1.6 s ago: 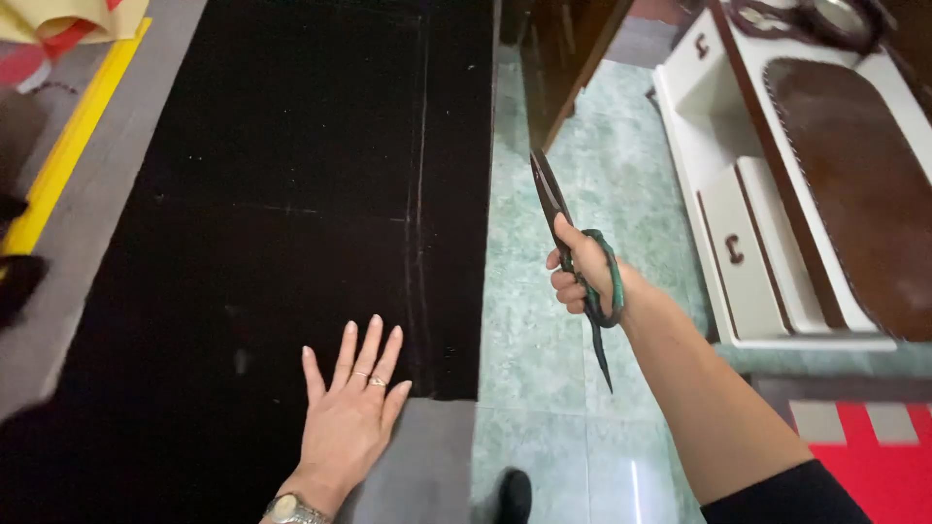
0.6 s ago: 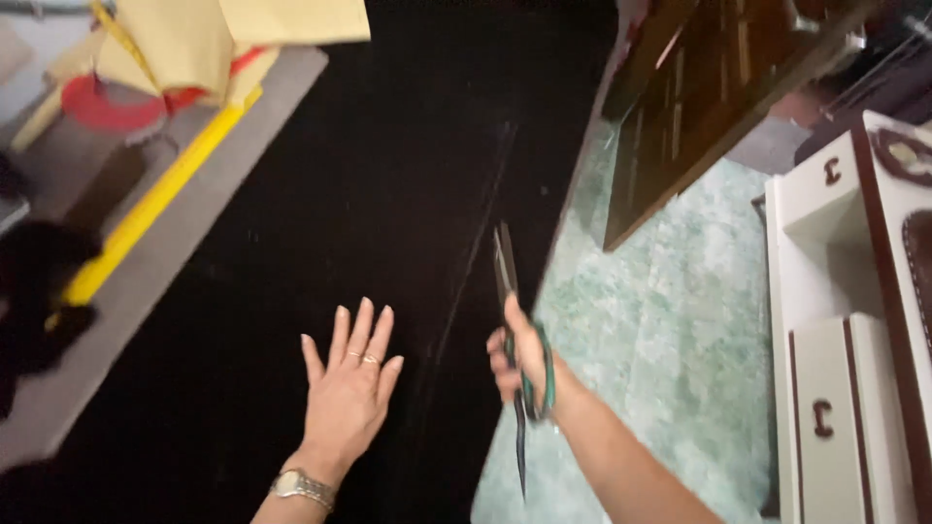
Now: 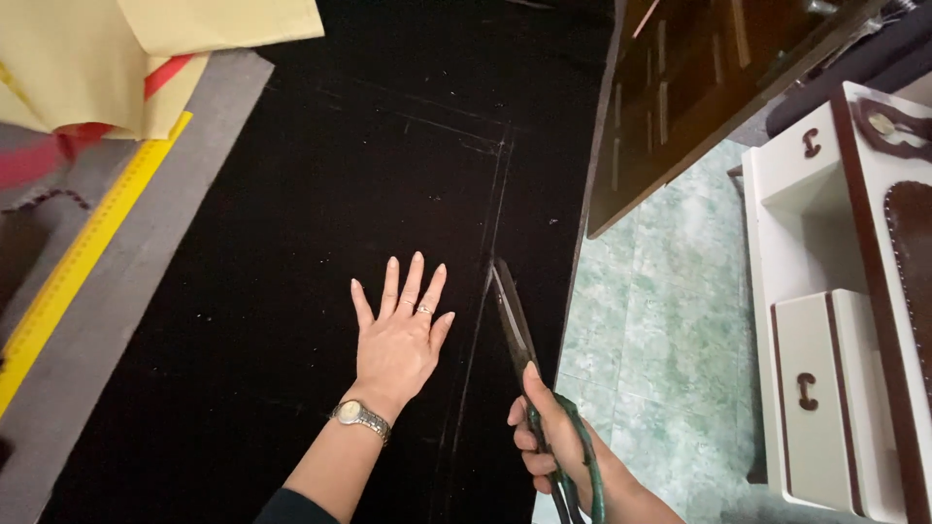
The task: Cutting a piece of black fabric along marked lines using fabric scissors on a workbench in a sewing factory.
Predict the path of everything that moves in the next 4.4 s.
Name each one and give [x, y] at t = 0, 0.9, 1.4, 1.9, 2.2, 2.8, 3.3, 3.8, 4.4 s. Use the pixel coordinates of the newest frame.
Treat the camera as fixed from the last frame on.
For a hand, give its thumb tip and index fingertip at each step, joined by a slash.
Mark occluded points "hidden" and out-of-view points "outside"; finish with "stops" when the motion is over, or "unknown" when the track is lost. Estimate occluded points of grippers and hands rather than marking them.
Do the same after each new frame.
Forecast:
green-handled fabric scissors: [534, 390] [490, 335] [490, 332] [492, 305] [493, 293] [501, 275] [502, 265] [505, 246] [509, 242]
right hand: [528, 360]/[513, 421] [479, 315]/[466, 367] [480, 303]/[474, 356] [484, 273]/[473, 328] [483, 264]/[472, 317] [492, 250]/[482, 303] [490, 238]/[488, 286] [494, 218]/[482, 270] [499, 215]/[492, 266]

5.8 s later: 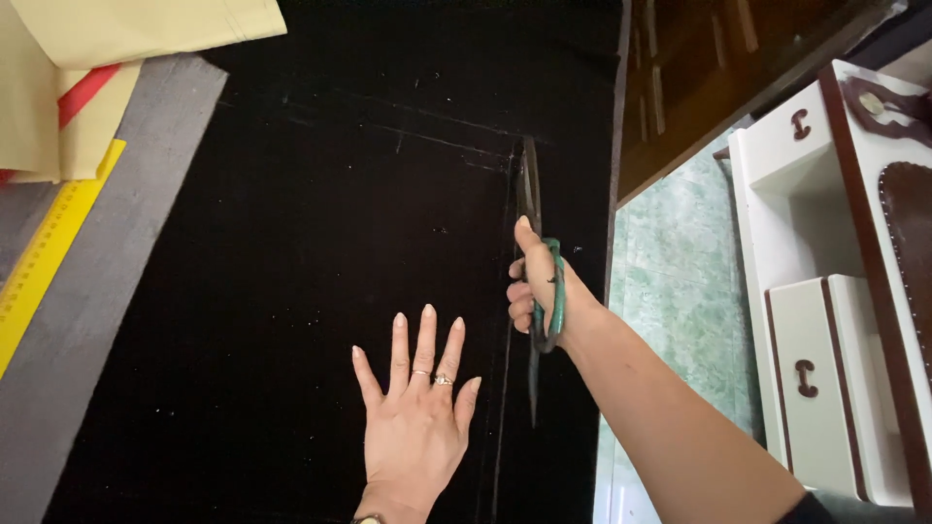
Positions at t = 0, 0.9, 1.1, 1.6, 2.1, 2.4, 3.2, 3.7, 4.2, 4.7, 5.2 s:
green-handled fabric scissors: [536, 245] [643, 236] [643, 204] [644, 183] [655, 157] [629, 163] [640, 102] [644, 95] [655, 127] [651, 140] [648, 139]
left hand: [478, 383]/[459, 321] [486, 385]/[472, 322] [507, 327]/[488, 268] [510, 212]/[481, 166] [518, 188]/[483, 141] [518, 184]/[479, 139] [520, 183]/[479, 136] [521, 184]/[480, 139] [525, 185]/[485, 141] [525, 185]/[481, 149] [525, 187]/[482, 151]
right hand: [523, 214]/[521, 270] [629, 210]/[637, 274] [636, 185]/[651, 242] [641, 167]/[666, 208] [654, 145]/[689, 182] [639, 163]/[670, 183] [631, 143]/[650, 140] [657, 176]/[615, 136] [708, 150]/[656, 135] [647, 150]/[682, 149] [651, 144]/[679, 160]

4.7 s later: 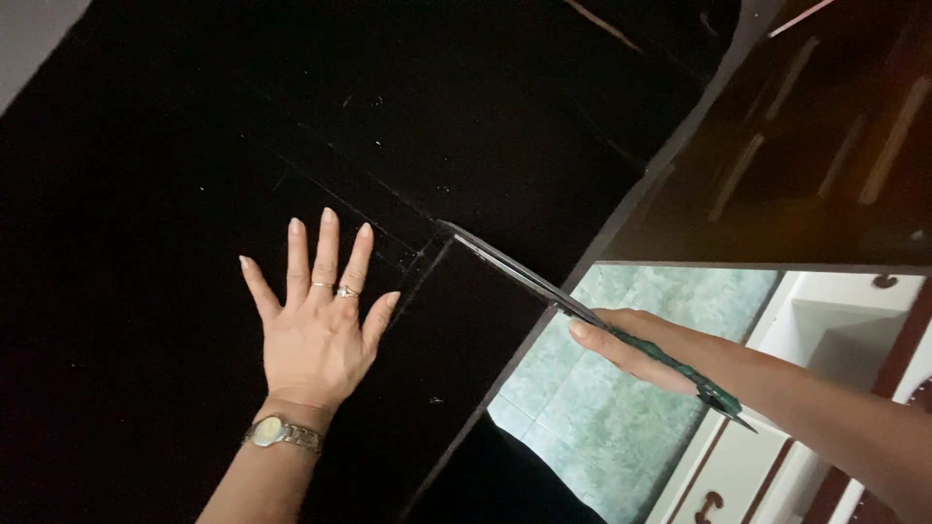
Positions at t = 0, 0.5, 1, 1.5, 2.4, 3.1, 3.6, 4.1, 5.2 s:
green-handled fabric scissors: [585, 314] [578, 315] [584, 316] [550, 299] [532, 276] [518, 265] [477, 234] [479, 230] [394, 185]
right hand: [568, 328]/[615, 345] [569, 330]/[602, 357] [584, 325]/[634, 360] [531, 306]/[549, 343] [518, 288]/[558, 320] [502, 274]/[545, 304] [446, 239]/[501, 268] [457, 234]/[507, 269] [359, 181]/[413, 234]

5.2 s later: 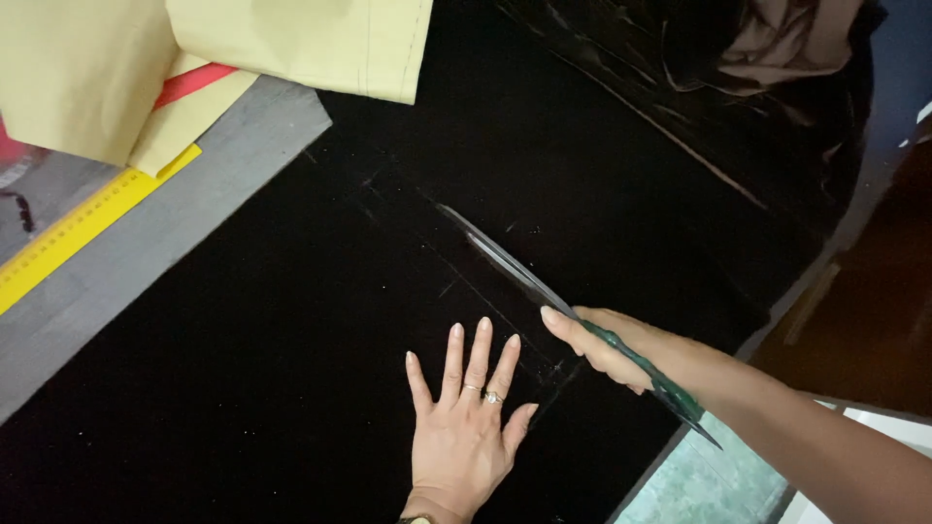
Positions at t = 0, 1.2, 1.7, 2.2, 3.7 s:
green-handled fabric scissors: [568, 313] [531, 279] [526, 271] [511, 262] [491, 252]
left hand: [537, 408]/[516, 338] [535, 408]/[513, 339] [534, 409]/[513, 339] [536, 408]/[512, 339] [366, 243]/[321, 190]
right hand: [542, 308]/[575, 356] [496, 275]/[528, 321] [492, 264]/[524, 323] [471, 253]/[503, 296] [465, 249]/[504, 292]

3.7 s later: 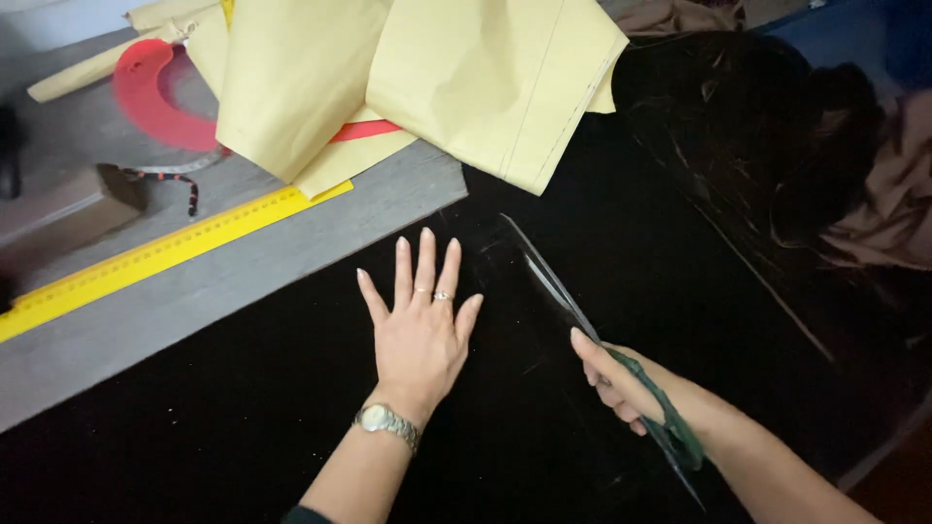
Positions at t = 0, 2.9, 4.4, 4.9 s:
green-handled fabric scissors: [594, 341] [595, 332] [596, 338] [598, 299]
left hand: [479, 299]/[456, 242] outside [507, 274]/[484, 221] [506, 272]/[484, 219]
right hand: [572, 331]/[596, 381] [576, 327]/[591, 378] [570, 334]/[600, 381] [576, 298]/[601, 337]

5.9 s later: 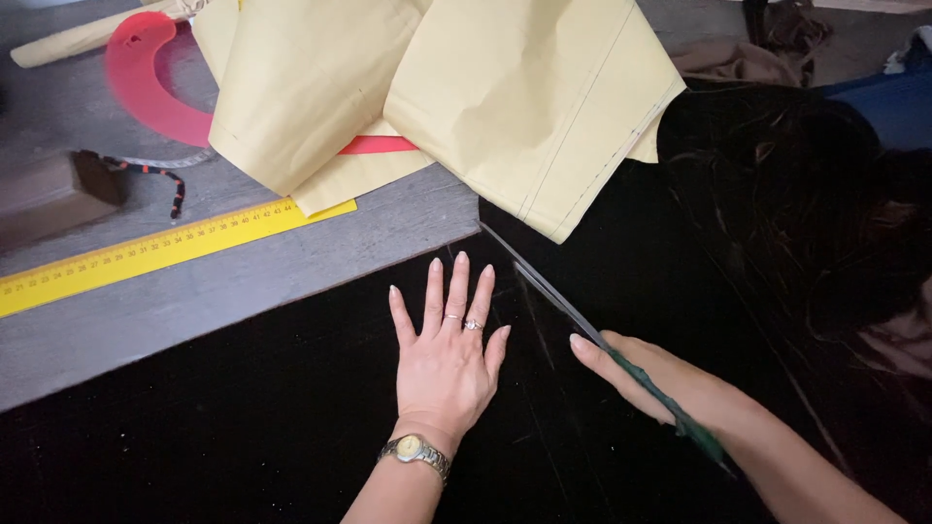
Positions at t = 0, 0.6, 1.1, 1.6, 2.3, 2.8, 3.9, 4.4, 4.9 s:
green-handled fabric scissors: [603, 346] [624, 362] [723, 503] [710, 512] [753, 481] hidden [627, 234] [637, 226] [639, 228]
large length of black velvet fabric: [757, 320] [757, 320] [757, 320] [768, 340] [807, 403] [923, 237] [688, 151] stops
left hand: [507, 330]/[489, 268] [509, 331]/[491, 269] [508, 337]/[485, 274] outside outside [799, 515]/[792, 442] [559, 378]/[532, 337] stops
right hand: [569, 341]/[610, 375] [601, 374]/[626, 399] outside outside [768, 519]/[763, 502] [895, 177]/[881, 156] [647, 247]/[649, 260] [642, 244]/[660, 243] [642, 250]/[662, 249]

